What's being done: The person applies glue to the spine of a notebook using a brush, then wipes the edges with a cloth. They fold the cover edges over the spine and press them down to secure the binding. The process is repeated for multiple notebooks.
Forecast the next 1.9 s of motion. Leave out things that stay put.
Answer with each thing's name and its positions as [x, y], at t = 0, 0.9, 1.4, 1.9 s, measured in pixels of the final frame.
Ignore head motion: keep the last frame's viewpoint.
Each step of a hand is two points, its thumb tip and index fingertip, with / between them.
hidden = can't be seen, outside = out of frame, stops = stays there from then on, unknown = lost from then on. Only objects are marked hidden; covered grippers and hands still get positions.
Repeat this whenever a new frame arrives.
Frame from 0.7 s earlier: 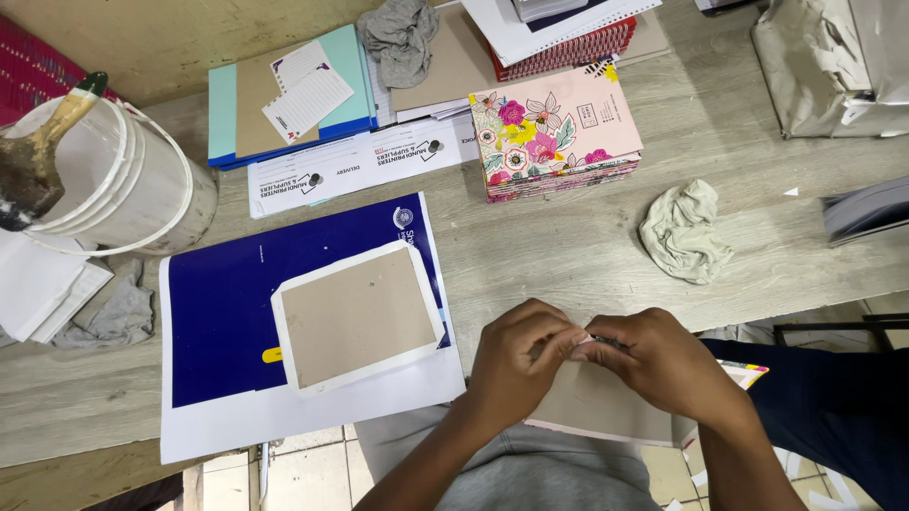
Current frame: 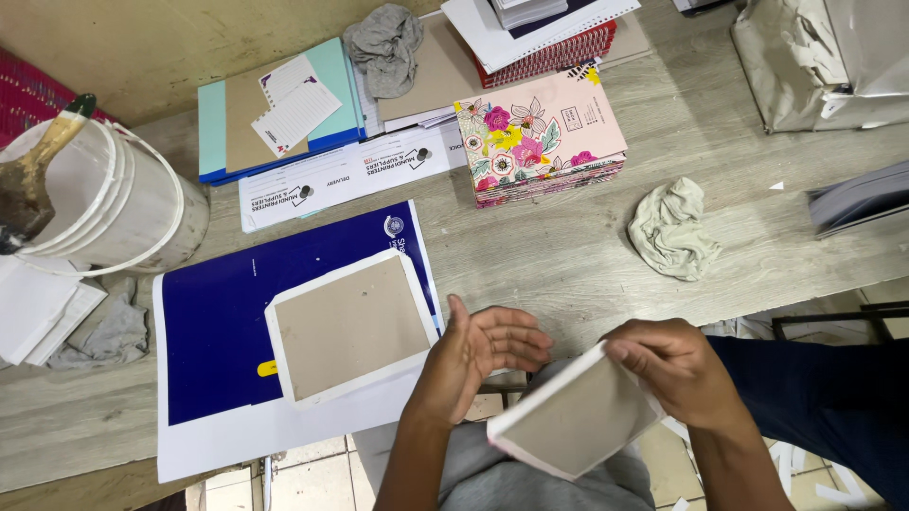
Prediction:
floral notebook cover board: [579, 414] [536, 336] [541, 311] [534, 337]
left hand: [456, 299]/[540, 330] [502, 288]/[510, 264] [560, 270]/[522, 231] [556, 298]/[560, 259]
right hand: [612, 344]/[607, 363] [592, 266]/[583, 259] [557, 267]/[574, 240] [580, 301]/[571, 282]

